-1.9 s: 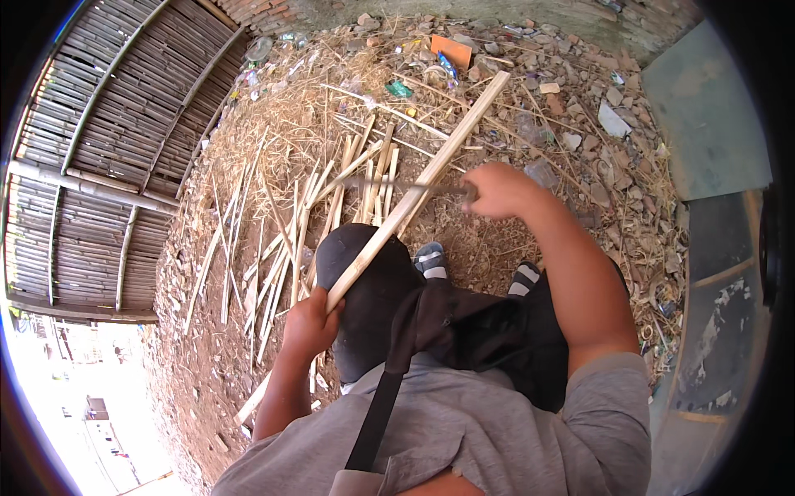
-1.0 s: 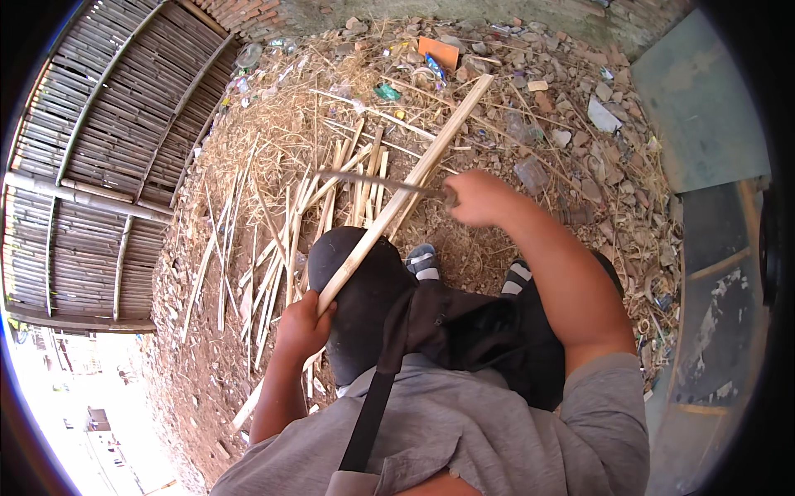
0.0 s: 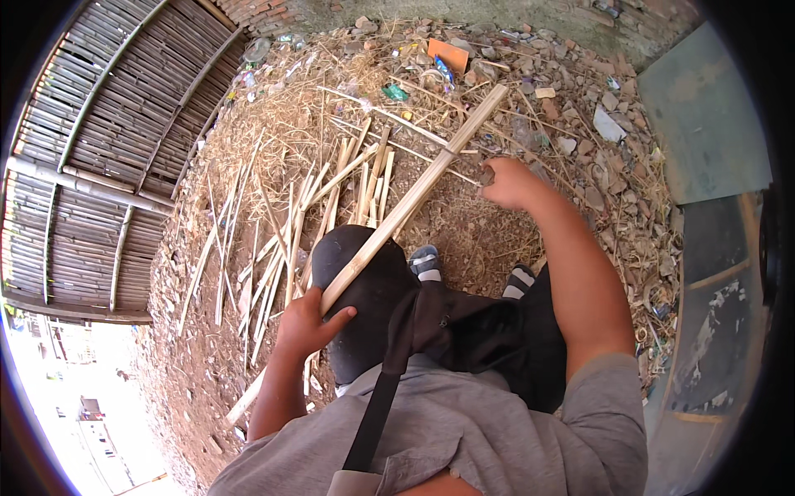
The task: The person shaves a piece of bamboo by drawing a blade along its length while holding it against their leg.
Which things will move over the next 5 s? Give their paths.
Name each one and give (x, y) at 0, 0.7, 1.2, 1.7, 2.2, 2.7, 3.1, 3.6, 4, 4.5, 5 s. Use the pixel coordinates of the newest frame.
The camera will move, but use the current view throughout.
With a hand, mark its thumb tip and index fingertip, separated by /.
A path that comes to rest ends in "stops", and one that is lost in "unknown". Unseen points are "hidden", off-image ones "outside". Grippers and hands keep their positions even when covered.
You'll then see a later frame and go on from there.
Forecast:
dark machete blade: (442, 146) (382, 202) (401, 181) (397, 179) (415, 152) (432, 135) (434, 138) (453, 132) (384, 229) (394, 192) (431, 140)
right hand: (483, 193)/(483, 182) (453, 225)/(453, 207) (462, 213)/(464, 195) (461, 211)/(460, 199) (472, 197)/(474, 185) (477, 186)/(482, 176) (476, 189)/(479, 180) (483, 182)/(489, 168) (455, 222)/(459, 205) (460, 210)/(463, 196) (476, 190)/(481, 177)

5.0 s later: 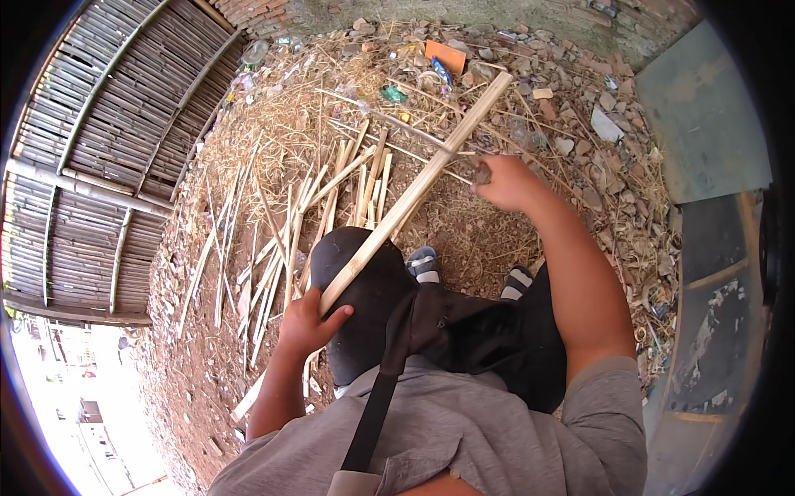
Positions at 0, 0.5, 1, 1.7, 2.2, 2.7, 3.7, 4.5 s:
dark machete blade: (430, 141) (466, 122) (465, 118) (460, 121) (450, 135) (429, 160) (384, 215) (442, 130)
right hand: (474, 192)/(480, 178) (489, 180)/(496, 164) (485, 180)/(490, 167) (490, 177)/(497, 164) (479, 186)/(483, 171) (465, 202)/(469, 190) (453, 225)/(456, 208) (480, 184)/(488, 175)

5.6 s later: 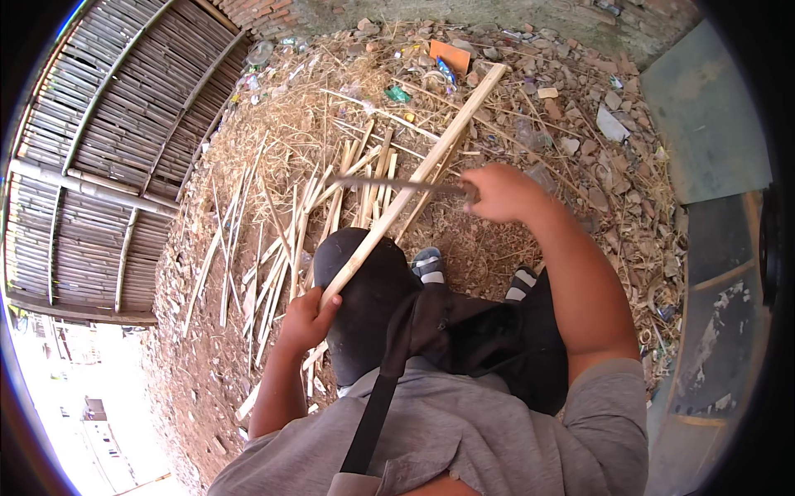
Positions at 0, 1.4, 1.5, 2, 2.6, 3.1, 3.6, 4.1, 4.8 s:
dark machete blade: (405, 184) (402, 194) (398, 210) (411, 198) (431, 168) (422, 178) (395, 201) (403, 191) (425, 158)
right hand: (472, 211)/(474, 196) (465, 228)/(462, 203) (467, 229)/(466, 210) (466, 224)/(461, 199) (473, 205)/(472, 186) (475, 212)/(475, 194) (463, 226)/(463, 203) (472, 217)/(473, 198) (477, 202)/(481, 188)

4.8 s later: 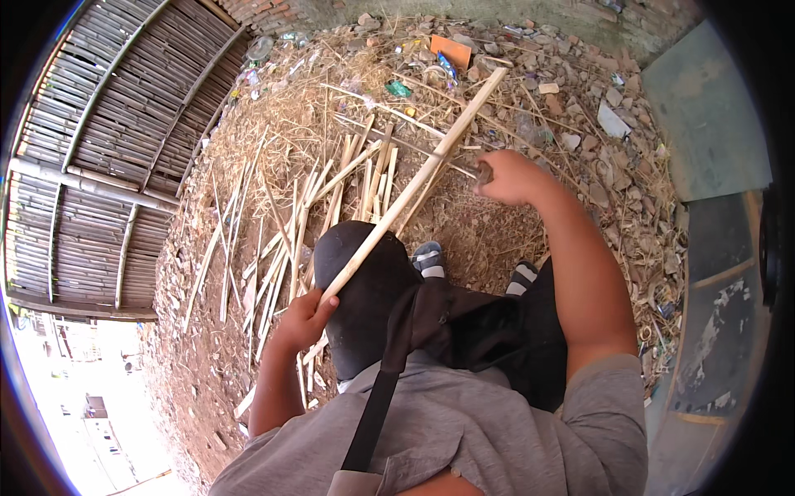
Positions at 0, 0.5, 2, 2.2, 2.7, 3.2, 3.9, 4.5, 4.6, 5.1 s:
dark machete blade: (425, 151) (432, 155) (388, 205) (440, 144) (452, 134) (439, 137) (420, 168) (385, 199) (385, 204) (386, 210)
right hand: (477, 195)/(481, 181) (479, 201)/(480, 176) (458, 223)/(460, 202) (473, 193)/(480, 179) (481, 186)/(484, 169) (472, 190)/(478, 167) (459, 206)/(465, 189) (454, 222)/(454, 202) stops

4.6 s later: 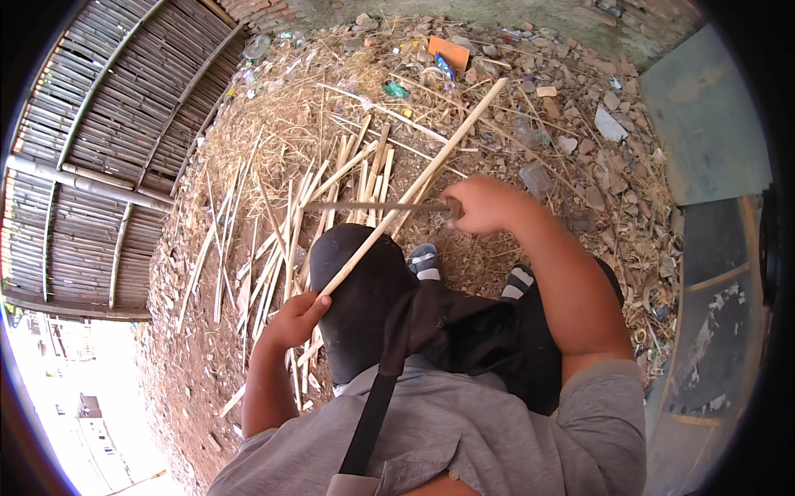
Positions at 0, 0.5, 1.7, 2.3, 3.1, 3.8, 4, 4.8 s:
dark machete blade: (383, 206) (384, 212) (426, 146) (429, 149) (381, 206) (436, 137) (419, 170) (437, 153)
right hand: (453, 225)/(453, 204) (456, 222)/(457, 207) (470, 193)/(473, 180) (470, 196)/(473, 181) (453, 224)/(454, 206) (473, 191)/(482, 179) (463, 207)/(467, 190) (475, 199)/(477, 183)

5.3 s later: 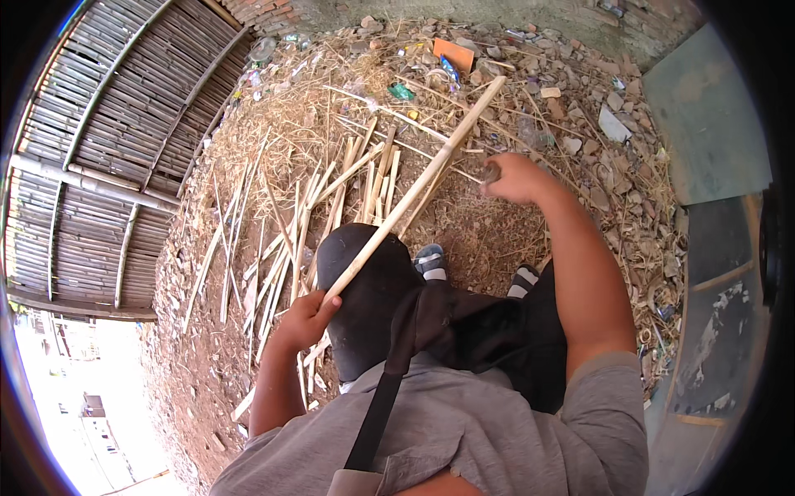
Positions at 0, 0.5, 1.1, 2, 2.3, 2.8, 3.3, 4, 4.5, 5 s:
dark machete blade: (443, 148) (425, 172) (452, 135) (388, 201) (450, 135) (452, 137) (442, 145) (434, 150) (439, 137) (439, 146)
right hand: (484, 193)/(489, 181) (474, 202)/(477, 189) (484, 187)/(491, 174) (460, 217)/(462, 201) (482, 184)/(489, 171) (485, 187)/(492, 173) (481, 192)/(487, 179) (476, 196)/(482, 177) (475, 194)/(481, 173) (476, 199)/(485, 179)

